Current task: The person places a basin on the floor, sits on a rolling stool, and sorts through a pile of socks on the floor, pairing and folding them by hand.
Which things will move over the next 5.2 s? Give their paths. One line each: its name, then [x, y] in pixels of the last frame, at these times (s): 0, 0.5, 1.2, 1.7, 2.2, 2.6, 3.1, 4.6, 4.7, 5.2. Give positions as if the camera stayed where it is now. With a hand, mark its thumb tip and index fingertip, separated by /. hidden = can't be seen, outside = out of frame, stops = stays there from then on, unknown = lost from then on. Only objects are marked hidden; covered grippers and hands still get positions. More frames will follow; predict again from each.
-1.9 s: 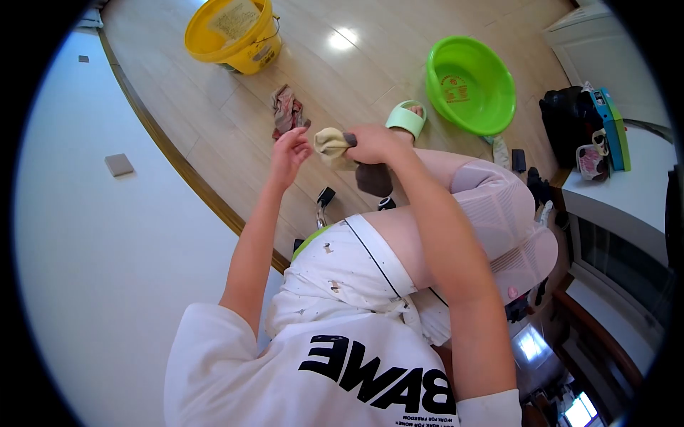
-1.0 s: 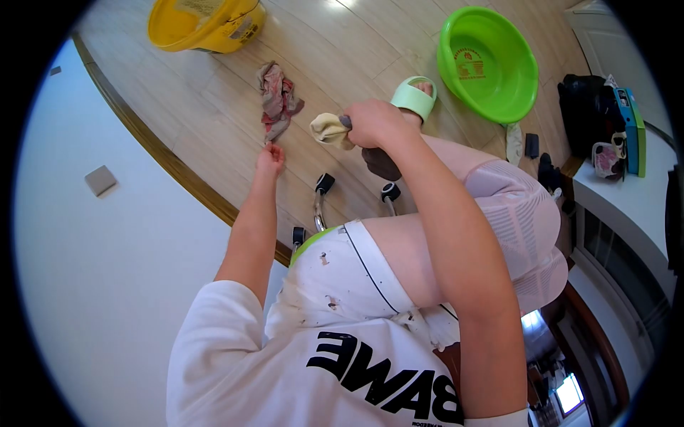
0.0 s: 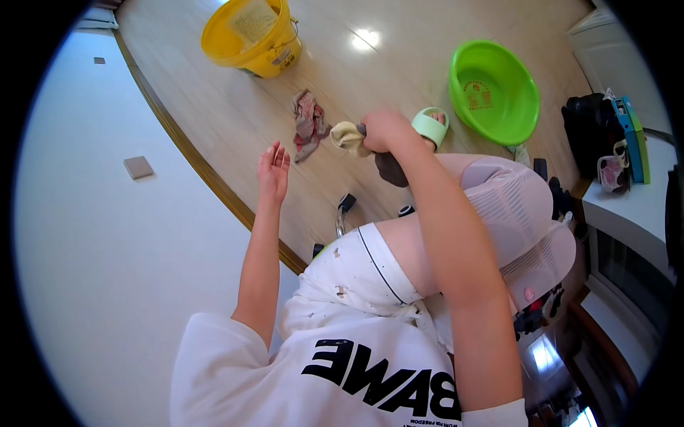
bunch of cream and dark gray socks: [366, 147] [370, 144] [363, 140] [371, 145] [374, 155] [356, 144] [374, 132] [378, 128] [380, 123] [510, 97]
left hand: [269, 151]/[271, 147] [267, 114]/[269, 112] [237, 28]/[230, 22] [240, 73]/[252, 72] [291, 114]/[291, 114] [300, 108]/[296, 113] [279, 99]/[278, 103] [239, 38]/[241, 42] [254, 45]/[251, 48] [480, 76]/[484, 75]
right hand: [369, 151]/[369, 135] [377, 142]/[376, 133] [369, 135]/[368, 128] [376, 147]/[375, 133] [381, 152]/[378, 144] [374, 139]/[373, 133] [390, 125]/[386, 121] [386, 121]/[384, 115] [386, 118]/[385, 109] [577, 137]/[566, 124]

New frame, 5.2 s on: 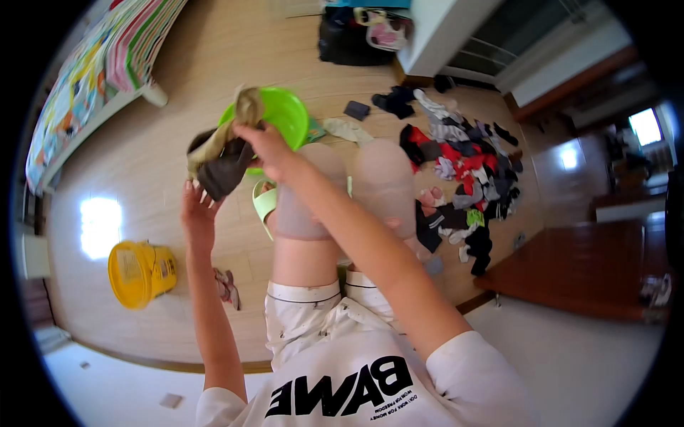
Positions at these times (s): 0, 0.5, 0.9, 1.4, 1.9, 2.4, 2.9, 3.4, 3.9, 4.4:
bunch of cream and dark gray socks: [226, 152] [426, 102] [376, 121] [374, 137] stops
black sock: [430, 226] [430, 226] [430, 226] [410, 200] [423, 164] [397, 170] [373, 158] [347, 109] stops
pale blue sock: [433, 265] [433, 265] [433, 265] [433, 265] [433, 265] [415, 181] [380, 139] [380, 139] [380, 139] hidden
left hand: [186, 187]/[197, 173] [214, 151]/[219, 146] [279, 107]/[283, 105] [322, 102]/[322, 105] [371, 129]/[373, 128] [371, 129]/[374, 129] [368, 127]/[372, 125] [362, 131]/[366, 127] [385, 147]/[387, 144] [441, 157]/[442, 156]
right hand: [235, 126]/[235, 125] [453, 95]/[448, 94] [391, 126]/[397, 129] [411, 224]/[425, 240] [420, 230]/[435, 229] [397, 183]/[410, 180] [378, 180]/[389, 179] [388, 147]/[394, 140] [462, 244]/[471, 247] [471, 232]/[484, 238]

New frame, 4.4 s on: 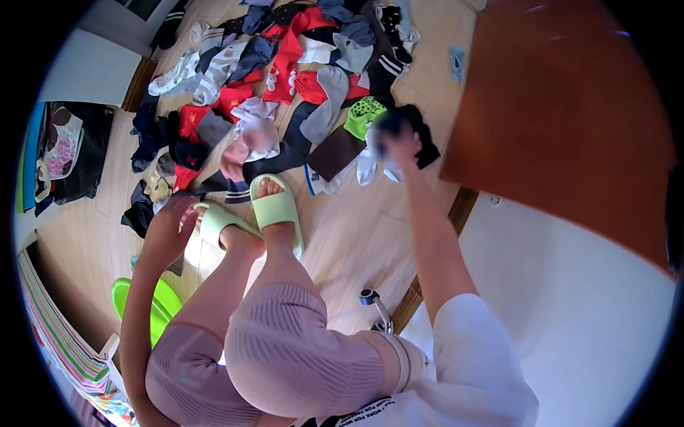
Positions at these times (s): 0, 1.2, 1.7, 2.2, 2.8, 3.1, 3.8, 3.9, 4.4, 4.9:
navy sock: [389, 128] [142, 197] stops
pile of assorted socks: [283, 96] [243, 82] [246, 61] [275, 60] [222, 79] [224, 78] [212, 85] [211, 85] [209, 79] [202, 90]
small light blue ankle sock: [457, 63] [457, 63] [457, 63] [457, 63] [457, 63] [456, 56] outside outside [222, 57] [222, 57]
rust brown sock with letter P: hidden outside outside outside outside outside outside outside [268, 13] hidden
left hand: [194, 214]/[196, 202] [173, 216]/[161, 199] [220, 172]/[212, 140] [249, 126]/[250, 92] [276, 105]/[271, 70] [275, 104]/[274, 63] [268, 93]/[275, 67] [269, 88]/[274, 67] [272, 85]/[273, 66] [269, 81]/[272, 67]
right hand: [380, 134]/[406, 119] [178, 200]/[170, 178] [341, 70]/[349, 36] [369, 45]/[385, 30] [348, 51]/[348, 43] [438, 61]/[447, 60] [308, 5]/outside [291, 15]/[294, 3] outside [233, 38]/[235, 31]

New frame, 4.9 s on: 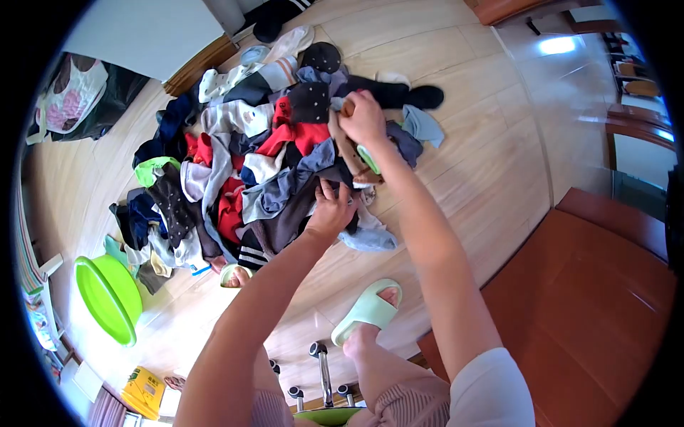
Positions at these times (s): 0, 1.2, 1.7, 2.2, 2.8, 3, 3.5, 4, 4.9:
pile of assorted socks: [267, 165] [198, 188] [191, 198] [193, 200] [192, 194] [200, 194] [200, 195] [195, 200] [195, 200]
rust brown sock with letter P: hidden [252, 156] [247, 158] [250, 157] [243, 164] [238, 142] [156, 219] [156, 211] [174, 220]
left hand: [343, 205]/[355, 189] [214, 252]/[184, 229] [214, 247]/[185, 224] [213, 246]/[186, 224] [217, 249]/[188, 226] [218, 249]/[187, 224] [210, 256]/[186, 229] [149, 257]/[149, 246] [138, 271]/[147, 263]
right hand: [339, 112]/[348, 104] [266, 218]/[252, 186] [268, 216]/[249, 182] [270, 214]/[249, 182] [239, 221]/[231, 180] [232, 167]/[245, 152] [168, 260]/[159, 254] [188, 214]/[183, 211] [192, 238]/[179, 214]

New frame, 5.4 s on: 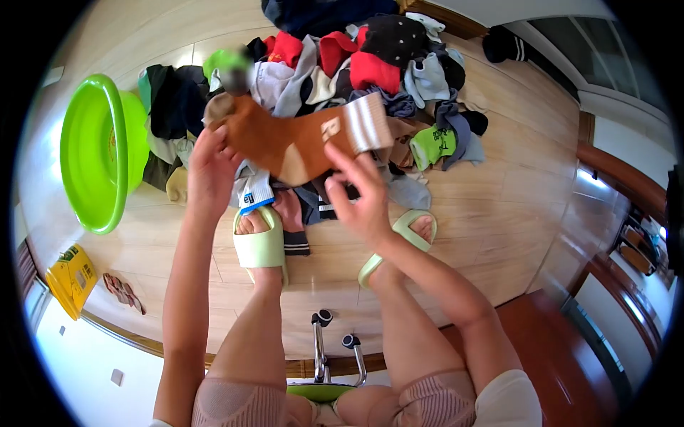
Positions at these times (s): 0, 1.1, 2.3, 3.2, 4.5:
rust brown sock with letter P: [294, 139] [284, 160] stops
tan sock with letter C: [400, 144] [309, 165] [299, 88] [300, 88] [273, 65]
tan sock with letter C: hidden hidden hidden [437, 146] [322, 136]
left hand: [219, 128]/[227, 121] [271, 170]/[272, 160] [267, 132]/[268, 104] [264, 136]/[270, 104] [230, 125]/[244, 111]
right hand: [334, 181]/[330, 148] [355, 176]/[356, 144] [353, 115]/[350, 107] [482, 147]/[483, 133] [390, 144]/[395, 132]

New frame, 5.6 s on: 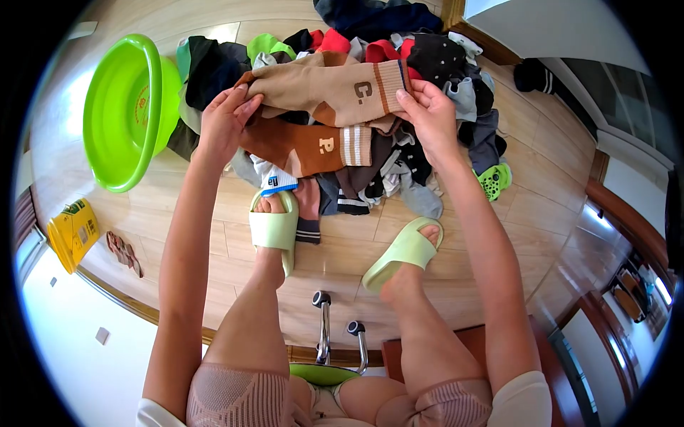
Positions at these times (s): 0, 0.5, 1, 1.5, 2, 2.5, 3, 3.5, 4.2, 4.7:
tan sock with letter C: [315, 60] [315, 60] [315, 60] [315, 60] [315, 60] [315, 60] [315, 60] [317, 71] [322, 79] [323, 79]
tan sock with letter C: [326, 90] [322, 91] [321, 94] [312, 93] [314, 92] [323, 96] [322, 96] [319, 97] [322, 92] [323, 90]
left hand: [239, 87]/[247, 86] [252, 93]/[253, 94] [297, 106]/[296, 105] [299, 103]/[302, 98] [299, 100]/[313, 92] [249, 114]/[266, 108] [254, 86]/[253, 80] [235, 111]/[242, 98] [262, 103]/[257, 85] [266, 101]/[254, 94]
right hand: [399, 91]/[399, 85] [401, 87]/[394, 87] [404, 102]/[413, 89] [333, 100]/[338, 84] [334, 91]/[337, 89] [345, 272]/[346, 258] [385, 89]/[391, 71] [399, 126]/[390, 116] [388, 103]/[393, 94] [388, 105]/[402, 87]

